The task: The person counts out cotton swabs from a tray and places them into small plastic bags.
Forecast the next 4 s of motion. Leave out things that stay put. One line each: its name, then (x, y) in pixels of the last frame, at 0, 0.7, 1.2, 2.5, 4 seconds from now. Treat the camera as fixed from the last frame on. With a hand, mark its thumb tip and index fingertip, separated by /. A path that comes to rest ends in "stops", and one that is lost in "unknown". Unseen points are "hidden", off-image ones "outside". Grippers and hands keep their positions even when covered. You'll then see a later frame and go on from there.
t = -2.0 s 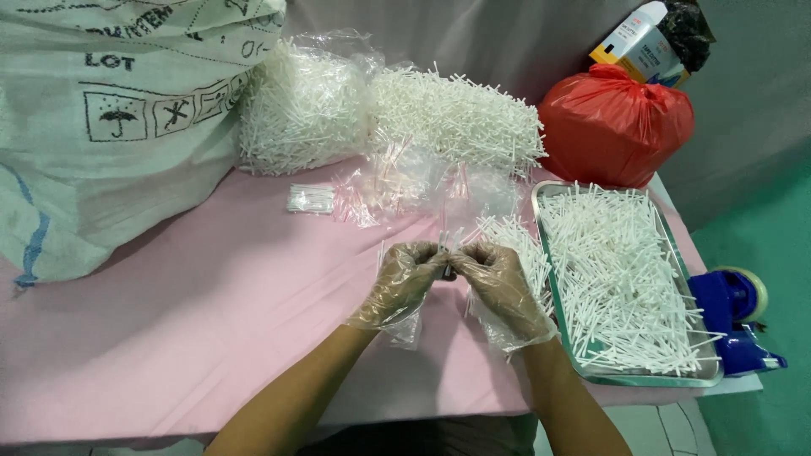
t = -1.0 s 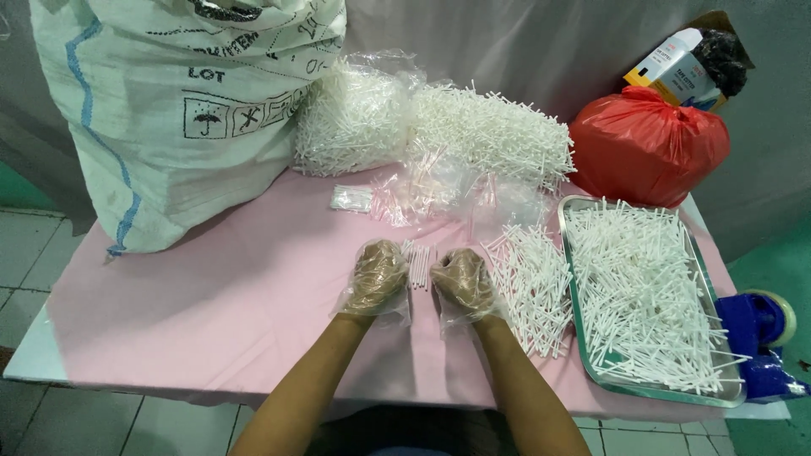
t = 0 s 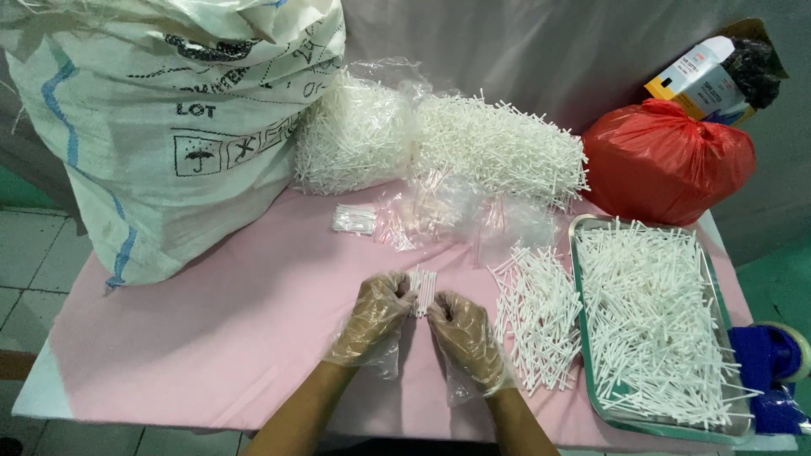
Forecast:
small bunch of a few white cotton swabs: hidden hidden hidden (498, 309) (462, 321)
left hand: (422, 296)/(414, 298) (397, 302)/(395, 291) (403, 277)/(391, 259) (493, 320)/(493, 322) (464, 326)/(468, 331)
right hand: (430, 311)/(434, 312) (439, 308)/(441, 321) (508, 255)/(517, 255) (503, 301)/(509, 276) (501, 294)/(508, 300)

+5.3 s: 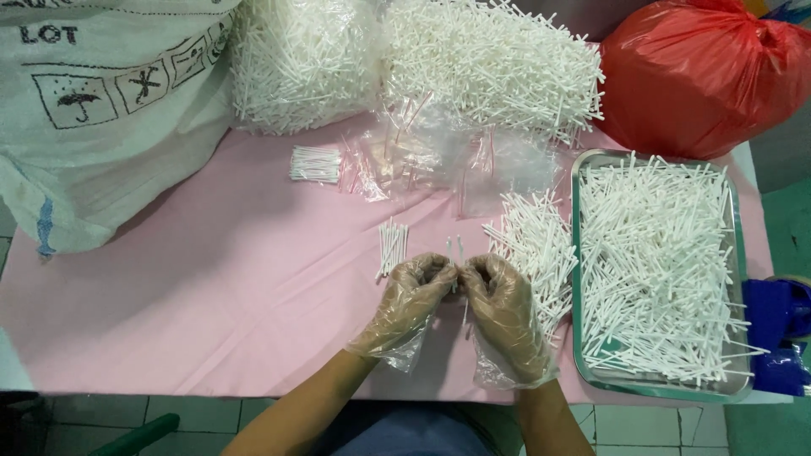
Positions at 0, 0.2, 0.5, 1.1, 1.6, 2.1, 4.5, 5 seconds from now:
small bunch of a few white cotton swabs: (454, 263) (447, 260) (439, 262) (443, 291) (430, 289) (429, 278) hidden hidden
left hand: (470, 269)/(464, 270) (460, 267)/(453, 264) (454, 266)/(447, 262) (450, 288)/(450, 293) (439, 286)/(439, 288) (440, 277)/(445, 277) (318, 179)/(316, 185) (326, 184)/(323, 185)
right hand: (454, 270)/(461, 278) (452, 271)/(462, 272) (446, 274)/(454, 270) (460, 264)/(464, 259) (440, 269)/(453, 250) (432, 280)/(437, 276) (343, 178)/(354, 174) (363, 164)/(373, 176)

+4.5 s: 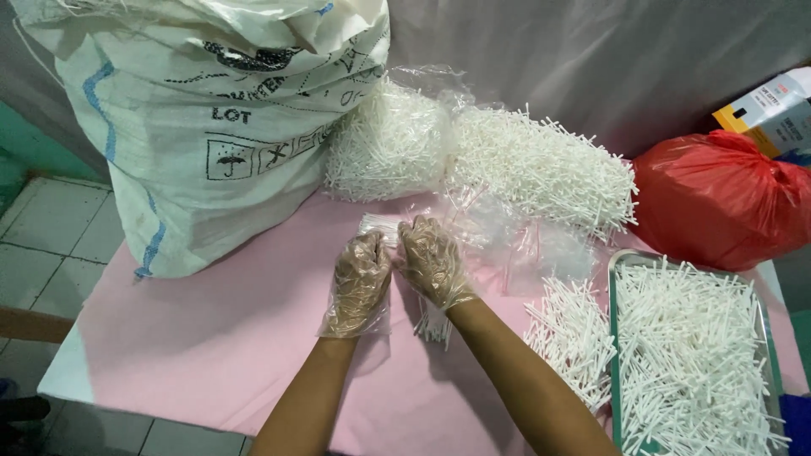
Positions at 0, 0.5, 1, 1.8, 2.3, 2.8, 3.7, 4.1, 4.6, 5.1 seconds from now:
bundle of white cotton swabs: (433, 322) (433, 322) (433, 322) (433, 322) (433, 322) (433, 322) (433, 322) (434, 314) (459, 325) (459, 328)
small clear zip bag: hidden hidden hidden (450, 223) (450, 272) (448, 285) (445, 298) (413, 266) (414, 270) (423, 275)
left hand: (381, 243)/(377, 248) (382, 248)/(379, 248) (382, 239)/(381, 234) (385, 240)/(377, 240) (459, 292)/(435, 243) (464, 308)/(450, 251) (461, 322)/(461, 272) (429, 274)/(411, 236) (434, 279)/(419, 244) (444, 286)/(428, 242)
right hand: (401, 245)/(410, 243) (415, 234)/(420, 246) (430, 238)/(443, 226) (445, 227)/(448, 233) (464, 267)/(470, 271) (467, 291)/(471, 297) (468, 291)/(469, 299) (464, 330)/(470, 313) (461, 329)/(477, 311) (470, 342)/(473, 337)

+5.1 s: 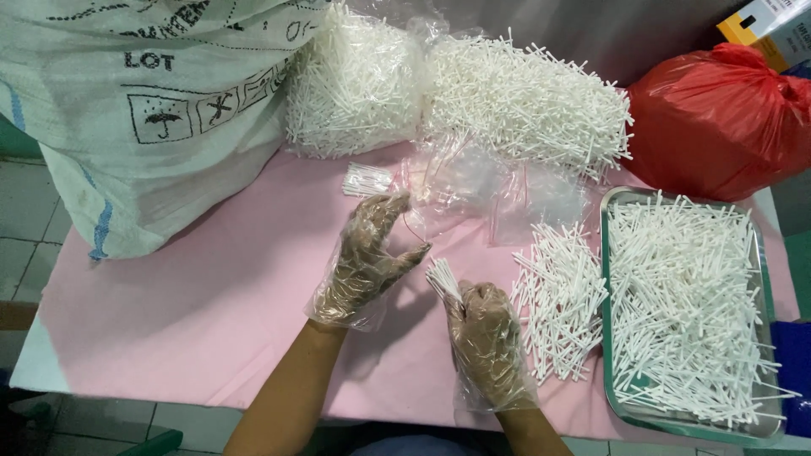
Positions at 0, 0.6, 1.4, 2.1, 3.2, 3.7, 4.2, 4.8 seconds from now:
bundle of white cotton swabs: (446, 282) (451, 282) (467, 269) (460, 259) (449, 295) stops
small clear zip bag: (402, 231) (406, 234) (426, 250) (429, 254) (434, 260) (422, 246) stops
left hand: (426, 241)/(405, 194) (430, 246)/(408, 198) (445, 269)/(433, 222) (448, 270)/(444, 221) (419, 248)/(432, 226) (432, 264)/(425, 212) (433, 264)/(421, 211) (442, 264)/(426, 211)
right hand: (458, 296)/(462, 290) (468, 291)/(460, 285) (474, 283)/(458, 281) (473, 269)/(472, 282) (477, 249)/(469, 245) (467, 302)/(469, 299) (465, 292)/(473, 302) (472, 287)/(479, 296)

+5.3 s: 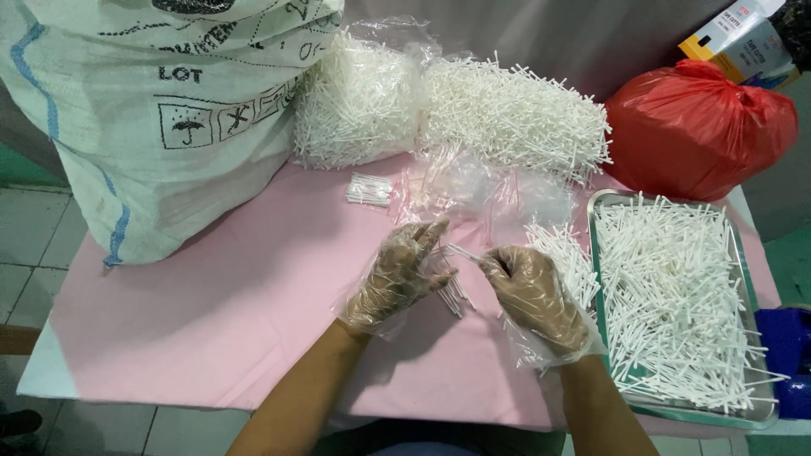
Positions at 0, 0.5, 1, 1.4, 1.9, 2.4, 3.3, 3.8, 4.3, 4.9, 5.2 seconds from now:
bundle of white cotton swabs: (452, 294) (452, 294) (452, 294) (452, 294) (452, 294) (452, 294) (452, 294) (452, 294) (434, 247) (436, 247) (441, 256)
left hand: (452, 270)/(447, 220) (462, 248)/(440, 211) (460, 269)/(447, 219) (461, 267)/(447, 218) (449, 255)/(431, 212) (449, 254)/(433, 211) (450, 263)/(437, 220) (449, 254)/(431, 209) (445, 257)/(427, 212) (443, 258)/(431, 219) (455, 265)/(448, 230)
right hand: (485, 261)/(489, 280) (456, 240)/(464, 237) (470, 248)/(470, 243) (496, 246)/(491, 242) (463, 272)/(470, 272) (440, 286)/(450, 282) (483, 260)/(486, 268) (457, 245)/(461, 251) (462, 305)/(454, 301) (481, 270)/(483, 275) (482, 250)/(490, 269)

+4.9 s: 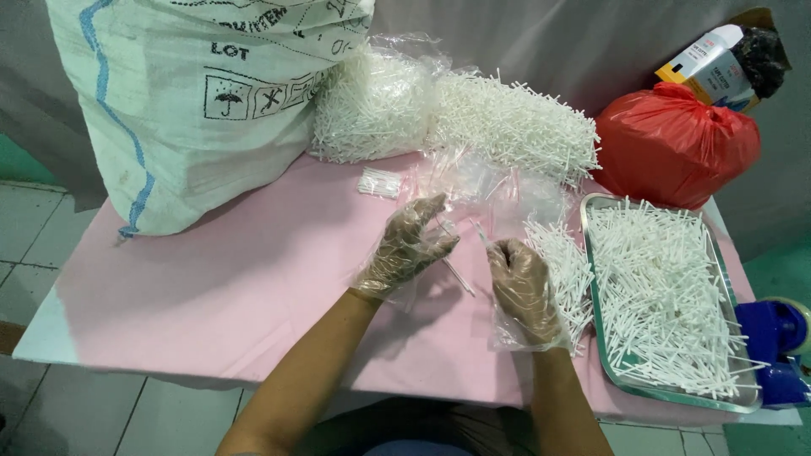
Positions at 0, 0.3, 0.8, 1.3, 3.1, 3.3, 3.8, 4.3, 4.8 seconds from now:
left hand: (452, 237)/(442, 200) (463, 243)/(458, 211) (457, 237)/(446, 200) (453, 236)/(442, 196) (452, 242)/(439, 200) (455, 246)/(445, 206) (463, 246)/(459, 208) (439, 214)/(440, 190) (447, 225)/(440, 205)
right hand: (486, 253)/(486, 260) (488, 232)/(495, 248) (468, 250)/(479, 247) (464, 285)/(458, 284) (472, 275)/(475, 282) (487, 242)/(488, 254) (473, 217)/(463, 213) (427, 237)/(430, 245) (443, 235)/(443, 233)

